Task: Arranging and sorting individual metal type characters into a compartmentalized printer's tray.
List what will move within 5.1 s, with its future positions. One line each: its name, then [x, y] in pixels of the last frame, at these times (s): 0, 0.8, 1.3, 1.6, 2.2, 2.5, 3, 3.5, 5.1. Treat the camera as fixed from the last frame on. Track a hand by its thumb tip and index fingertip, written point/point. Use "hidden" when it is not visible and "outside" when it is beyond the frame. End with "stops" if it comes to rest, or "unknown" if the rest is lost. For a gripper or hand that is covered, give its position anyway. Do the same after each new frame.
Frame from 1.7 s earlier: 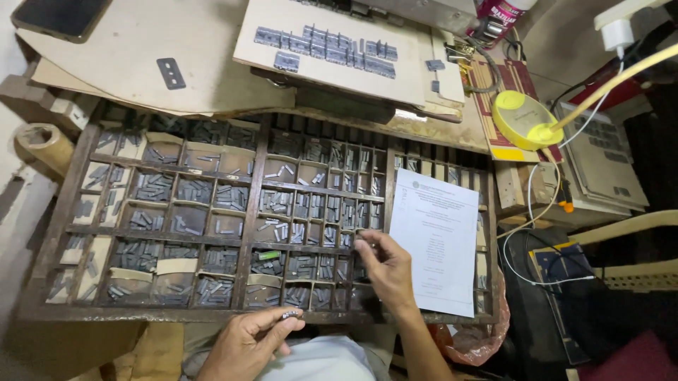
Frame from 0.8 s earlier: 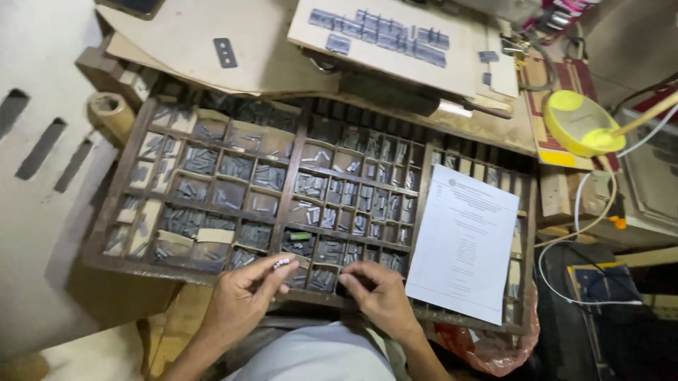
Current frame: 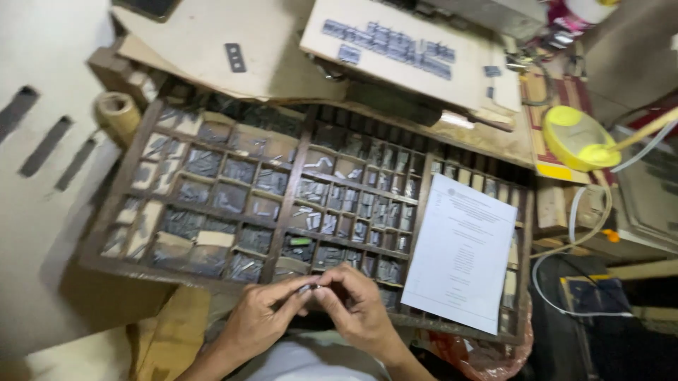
short stack of metal type: [307, 288] [288, 274] [291, 277] [295, 279] [308, 288] [294, 280] [289, 277] hidden hidden
left hand: [307, 295]/[317, 278] [295, 283]/[304, 271] [295, 286]/[304, 270] [297, 286]/[308, 268] [307, 294]/[319, 272] [294, 284]/[305, 263] [284, 281]/[298, 260] [285, 275]/[296, 256] unknown
right hand: [320, 289]/[317, 287] [377, 267]/[403, 242] [368, 249]/[364, 240] [371, 236]/[371, 220] [312, 294]/[308, 285] [321, 237]/[316, 240] [262, 141]/[258, 142] [278, 215]/[269, 208] [198, 116]/[198, 116]

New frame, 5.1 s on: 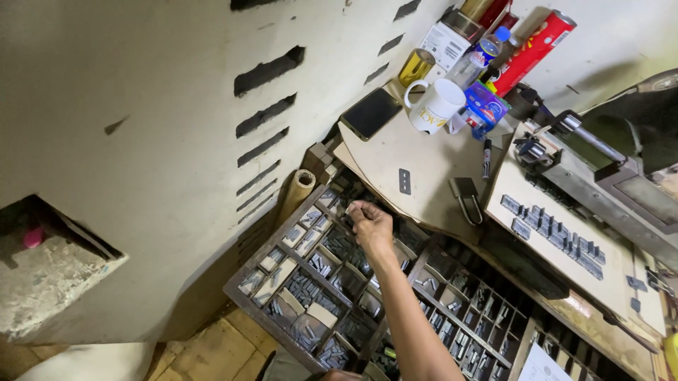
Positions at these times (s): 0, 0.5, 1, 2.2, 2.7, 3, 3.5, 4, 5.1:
small block of metal type: [520, 228] [520, 228] [520, 228] [520, 228] [520, 228] [510, 223] [482, 277] [409, 379] outside
right hand: [354, 207]/[351, 207] [341, 223]/[340, 220] [363, 323]/[385, 298] [316, 284]/[313, 280] [511, 239]/[529, 236] [498, 225]/[519, 221] [481, 288]/[494, 297] outside/[416, 378] outside

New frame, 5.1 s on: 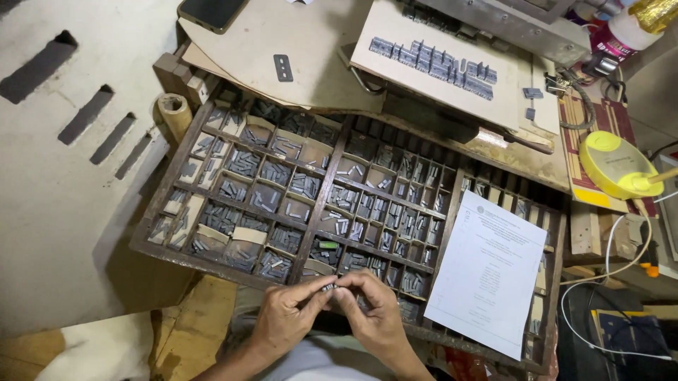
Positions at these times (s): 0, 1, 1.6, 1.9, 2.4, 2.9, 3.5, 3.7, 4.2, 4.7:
small block of metal type: [328, 287] [306, 280] [334, 288] [317, 279] [327, 284] [336, 289] [335, 291] [318, 283] [308, 275] [309, 273]
left hand: [332, 296]/[335, 276] [312, 290]/[318, 280] [332, 297]/[341, 279] [325, 288]/[332, 278] [328, 293]/[339, 278] [332, 294]/[343, 275] [332, 297]/[342, 280] [322, 292]/[331, 276] [314, 285]/[323, 272] [310, 284]/[320, 262]
right hand: [337, 292]/[332, 287] [374, 278]/[370, 271] [343, 295]/[340, 286] [377, 256]/[373, 250] [385, 242]/[384, 228] [343, 297]/[340, 282] [346, 291]/[342, 291] [374, 267]/[370, 266] [364, 254]/[380, 231] [328, 286]/[323, 271]

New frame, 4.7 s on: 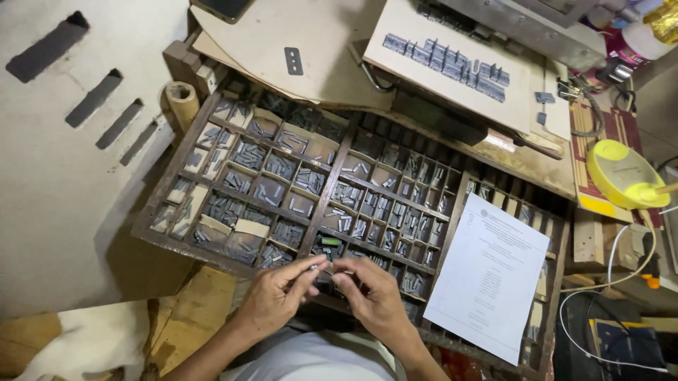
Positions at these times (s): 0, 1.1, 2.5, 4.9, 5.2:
left hand: [314, 278]/[324, 256] [317, 286]/[326, 263] [331, 299]/[342, 283] [321, 189]/[323, 154] [397, 114]/[397, 36]
right hand: [333, 280]/[328, 265] [406, 276]/[418, 258] [413, 283]/[422, 268] [510, 101]/[505, 91] [493, 100]/[485, 89]

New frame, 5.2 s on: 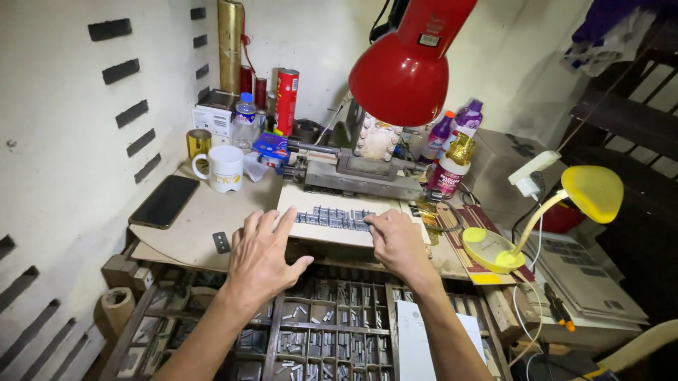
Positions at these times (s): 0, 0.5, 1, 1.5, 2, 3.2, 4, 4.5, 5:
bunch of flat metal spacers: hidden hidden hidden hidden hidden hidden [413, 213] [410, 227] hidden
left hand: [305, 261]/[290, 212] [309, 258]/[298, 222] [301, 228]/[303, 211] [304, 229]/[309, 218] [307, 225]/[311, 216] [320, 227]/[324, 219] [407, 227]/[404, 222] [345, 202]/[353, 187] [280, 232]/[285, 215]
right hand: [372, 229]/[365, 223] [379, 234]/[366, 227] [369, 225]/[362, 213] [353, 234]/[348, 224] [375, 202]/[365, 205] [343, 221]/[335, 212] [417, 234]/[405, 219] [396, 221]/[392, 215] [393, 236]/[386, 227]

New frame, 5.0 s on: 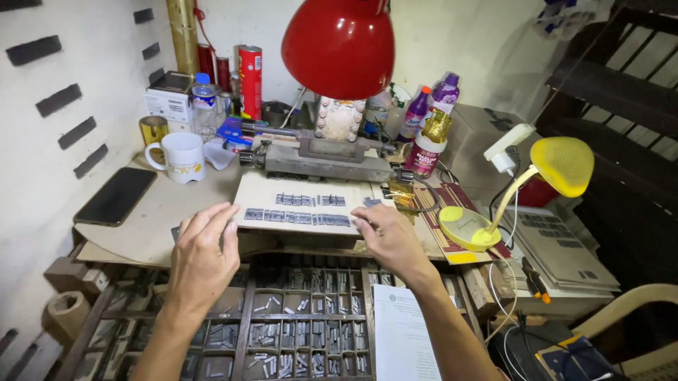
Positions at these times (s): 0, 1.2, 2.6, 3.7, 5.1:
line segment of metal type: [336, 220] [342, 219] outside outside outside
left hand: [234, 223]/[241, 204] [239, 281]/[228, 235] outside outside outside
right hand: [360, 220]/[352, 211] [332, 227]/[335, 207] outside [205, 325]/[205, 325] [165, 338]/[164, 345]

